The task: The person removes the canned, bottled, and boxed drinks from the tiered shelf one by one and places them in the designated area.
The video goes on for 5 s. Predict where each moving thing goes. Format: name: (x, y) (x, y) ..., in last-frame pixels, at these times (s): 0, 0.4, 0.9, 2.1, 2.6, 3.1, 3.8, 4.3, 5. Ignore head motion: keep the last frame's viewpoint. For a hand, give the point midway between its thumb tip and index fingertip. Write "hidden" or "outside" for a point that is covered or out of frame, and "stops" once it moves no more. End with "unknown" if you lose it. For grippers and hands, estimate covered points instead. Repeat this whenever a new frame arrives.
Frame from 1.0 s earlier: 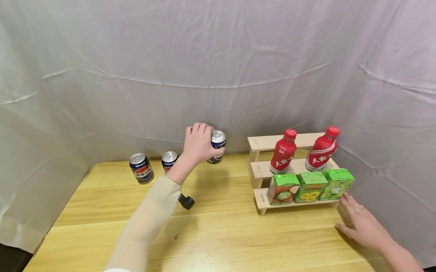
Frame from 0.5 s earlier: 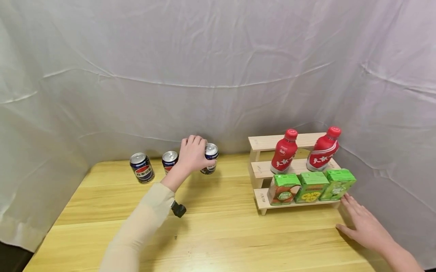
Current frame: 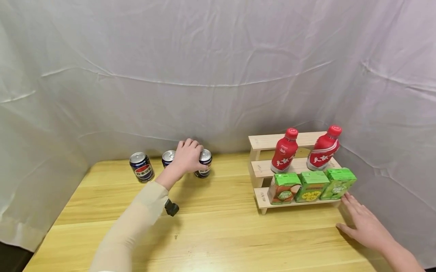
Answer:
left hand: (206, 159) (206, 159) (205, 157) (209, 156) (225, 157) (245, 156) (267, 152) (280, 147) (291, 148)

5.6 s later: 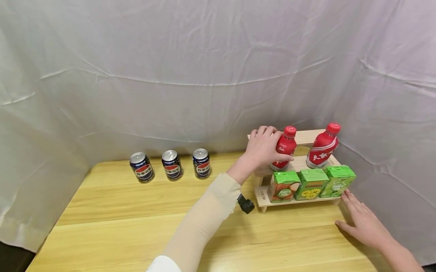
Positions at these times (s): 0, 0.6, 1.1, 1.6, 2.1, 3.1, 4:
red drink bottle: (284, 149) (280, 151) (266, 152) (250, 154) (231, 162) (192, 186) (155, 195)
left hand: (289, 146) (285, 147) (271, 148) (254, 152) (234, 161) (195, 184) (158, 195)

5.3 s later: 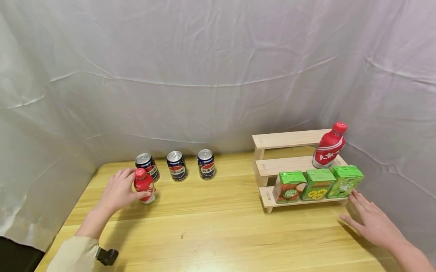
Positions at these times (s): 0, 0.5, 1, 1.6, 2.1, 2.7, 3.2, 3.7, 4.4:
left hand: (146, 184) (149, 182) (147, 182) (138, 178) (135, 171) (153, 156) (183, 145) (210, 135) (250, 125)

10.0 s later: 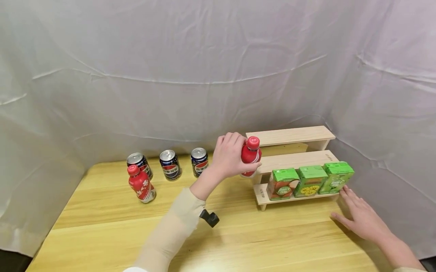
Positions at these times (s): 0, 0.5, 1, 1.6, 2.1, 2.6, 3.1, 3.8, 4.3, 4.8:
red drink bottle: (251, 156) (229, 166) (208, 172) (194, 180) (189, 180) (186, 180) stops
left hand: (254, 153) (233, 164) (213, 168) (197, 177) (192, 177) (190, 178) (188, 178) (186, 174) (183, 169) (190, 164)

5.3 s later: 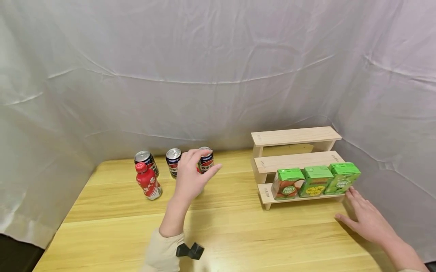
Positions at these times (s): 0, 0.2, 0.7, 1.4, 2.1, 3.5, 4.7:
green and brown juice box: (288, 184) (288, 184) (288, 184) (288, 184) (289, 183) (285, 183) (252, 187)
left hand: (218, 159) (229, 159) (256, 161) (279, 174) (288, 178) (285, 182) (251, 186)

